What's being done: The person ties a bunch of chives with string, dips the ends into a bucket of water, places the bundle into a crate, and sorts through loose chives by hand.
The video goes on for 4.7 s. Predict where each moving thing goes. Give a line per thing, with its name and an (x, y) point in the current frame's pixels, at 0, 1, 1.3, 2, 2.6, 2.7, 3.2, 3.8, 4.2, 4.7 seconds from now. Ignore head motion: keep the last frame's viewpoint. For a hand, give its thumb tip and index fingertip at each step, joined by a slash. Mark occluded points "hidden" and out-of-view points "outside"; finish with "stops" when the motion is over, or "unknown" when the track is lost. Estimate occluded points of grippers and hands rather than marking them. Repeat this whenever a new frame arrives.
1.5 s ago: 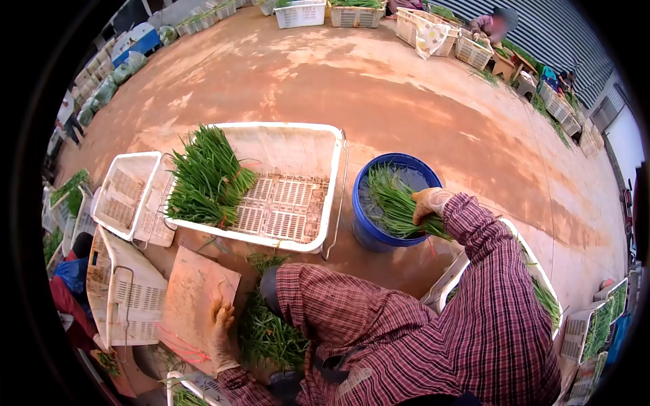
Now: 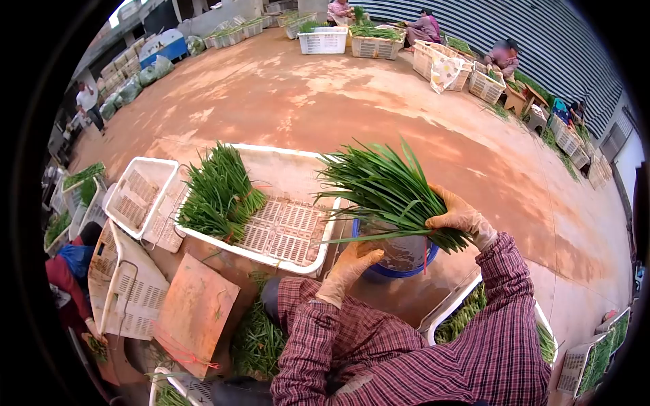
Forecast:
chive bundle tied with red string: (401, 198) (394, 223) (390, 215) (427, 163) (398, 207) (397, 209) (418, 179) (426, 150) (425, 152) (409, 180)
left hand: (382, 250)/(369, 236) (395, 229)/(385, 222) (387, 230)/(374, 219) (194, 271)/(196, 254) (194, 318)/(199, 306) (197, 321)/(202, 309) (198, 319)/(204, 308) (204, 325)/(210, 315) (206, 325)/(211, 315) (210, 325)/(214, 318)
right hand: (429, 225)/(421, 187) (390, 252)/(391, 225) (387, 241)/(389, 224) (429, 180)/(430, 165) (401, 224)/(405, 212) (400, 227)/(403, 216) (422, 190)/(424, 180) (431, 156)/(434, 145) (429, 158)/(431, 147) (412, 192)/(413, 182)

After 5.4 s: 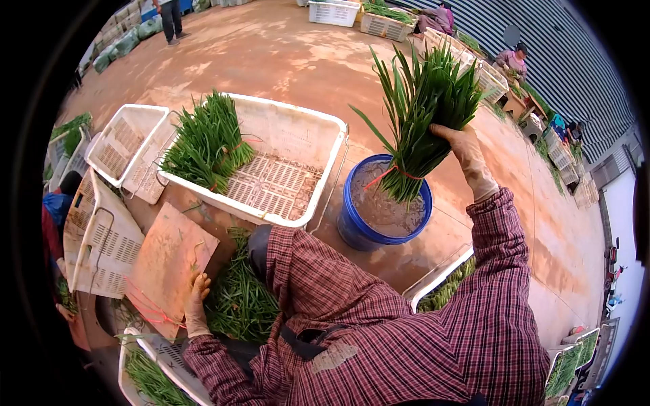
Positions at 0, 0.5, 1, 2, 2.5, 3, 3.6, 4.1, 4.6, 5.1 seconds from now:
chive bundle tied with red string: (427, 120) (423, 123) (353, 102) (141, 331) (142, 343) (142, 335) (144, 331) (165, 315) (131, 314) (165, 135)
left hand: (199, 277)/(198, 272) (200, 276)/(199, 270) (231, 230)/(220, 217) (204, 372)/(208, 369) (203, 373)/(206, 368) (213, 365)/(215, 361) (227, 358)/(222, 358) (237, 368)/(228, 365) (237, 358)/(230, 353) (224, 333)/(219, 329)
right hand: (433, 126)/(435, 118) (434, 120)/(434, 120) (369, 99)/(369, 92) (127, 349)/(119, 339) (150, 380)/(141, 371) (151, 373)/(142, 364) (151, 360)/(143, 350) (155, 324)/(147, 314) (150, 313)/(138, 298) (171, 151)/(167, 136)

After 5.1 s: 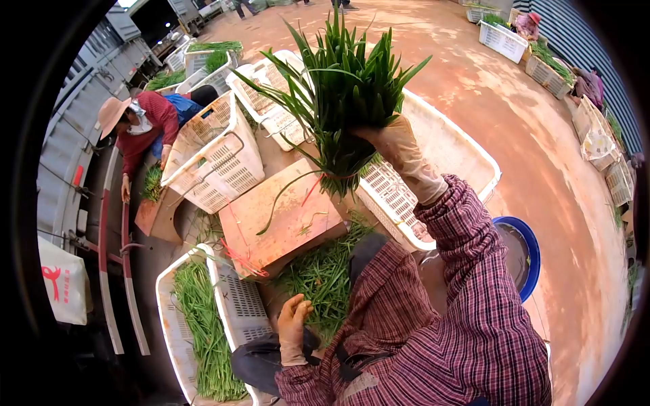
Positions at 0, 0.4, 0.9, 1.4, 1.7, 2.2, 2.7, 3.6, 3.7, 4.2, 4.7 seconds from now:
chive bundle tied with red string: (345, 107) (423, 125) (415, 126) (413, 124) (409, 130) stops
left hand: (303, 304)/(299, 297) (330, 243)/(324, 233) (386, 188)/(384, 169) (394, 190)/(392, 173) (393, 190)/(392, 174) (335, 212)/(335, 204) (242, 284)/(236, 270) (231, 367)/(230, 365) (232, 373)/(228, 371) (219, 378)/(214, 374) (215, 376)/(209, 374)
right hand: (352, 128)/(351, 111) (427, 137)/(431, 131) (419, 137)/(424, 136) (420, 132)/(427, 131) (421, 139)/(434, 137) (416, 163)/(413, 164) (387, 212)/(386, 207) (396, 246)/(398, 233) (390, 239)/(395, 227) (305, 228)/(306, 220) (242, 246)/(234, 243)

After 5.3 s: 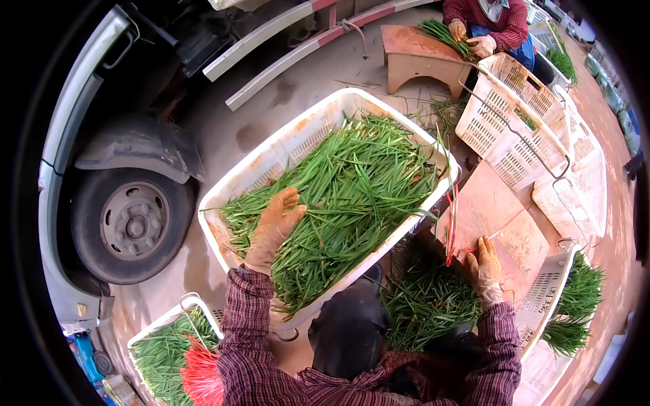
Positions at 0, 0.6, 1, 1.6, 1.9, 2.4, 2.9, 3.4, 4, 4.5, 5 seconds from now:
bunch of loose chives: (320, 178) (337, 163) (343, 159) (339, 162) (339, 161) (330, 151) (315, 152) (356, 159) (279, 183) (384, 146) (514, 272)
left hand: (304, 209)/(292, 189) (339, 154)/(321, 149) (342, 150)/(319, 142) (345, 161)/(321, 145) (343, 164)/(321, 150) (331, 156)/(323, 149) (314, 160)/(308, 150) (356, 202)/(335, 154) (282, 179)/(284, 164) (378, 167)/(378, 122) (508, 276)/(507, 246)

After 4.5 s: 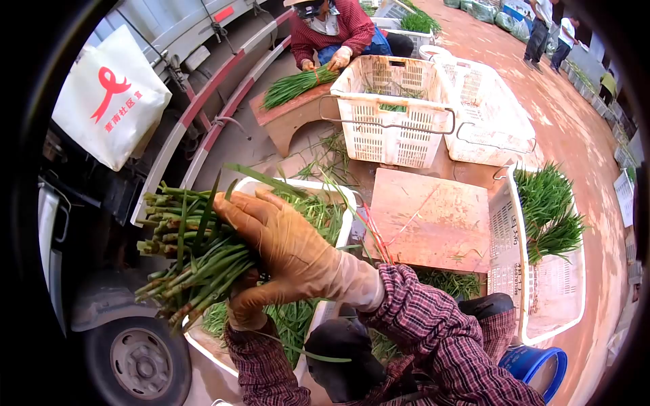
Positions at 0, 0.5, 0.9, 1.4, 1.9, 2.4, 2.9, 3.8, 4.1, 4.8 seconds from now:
bunch of loose chives: (218, 259) (421, 252) (429, 275) (409, 309) (395, 304) (333, 289) (299, 310) (301, 314) (290, 320) (284, 329)
left hand: (237, 263)/(232, 229) (413, 262)/(409, 235) (422, 281)/(419, 261) (389, 304)/(398, 278) (393, 305)/(397, 284) (279, 291)/(293, 263) (238, 306)/(253, 275) (260, 321)/(246, 297) (258, 329)/(244, 311) (261, 338)/(244, 325)
right hand: (246, 298)/(219, 197) (420, 290)/(441, 238) (429, 304)/(454, 262) (425, 307)/(428, 278) (412, 318)/(418, 284) (453, 288)/(449, 273) (415, 348)/(418, 337) (398, 354)/(379, 349) (380, 372)/(377, 368) (379, 373)/(371, 369)

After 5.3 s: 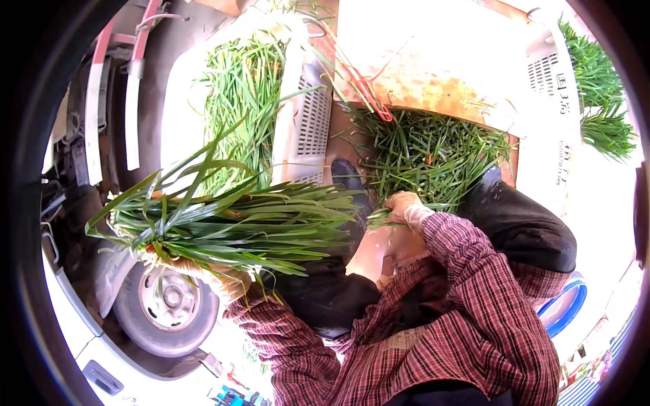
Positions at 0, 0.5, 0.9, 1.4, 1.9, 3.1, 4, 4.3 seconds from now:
bunch of loose chives: (223, 223) (239, 224) (378, 194) (423, 198) (438, 183) (484, 231) (471, 213) (453, 205)
left hand: (168, 258)/(163, 227) (178, 241)/(185, 197) (344, 209)/(353, 188) (424, 196)/(424, 185) (447, 157)/(444, 146) (458, 299)/(465, 215) (457, 275)/(454, 226) (426, 251)/(418, 211)
right hand: (389, 219)/(389, 208) (387, 169)/(378, 159) (421, 142)/(392, 133) (434, 199)/(434, 183) (453, 162)/(447, 156) (493, 197)/(490, 163) (499, 176)/(478, 157) (415, 255)/(380, 234)

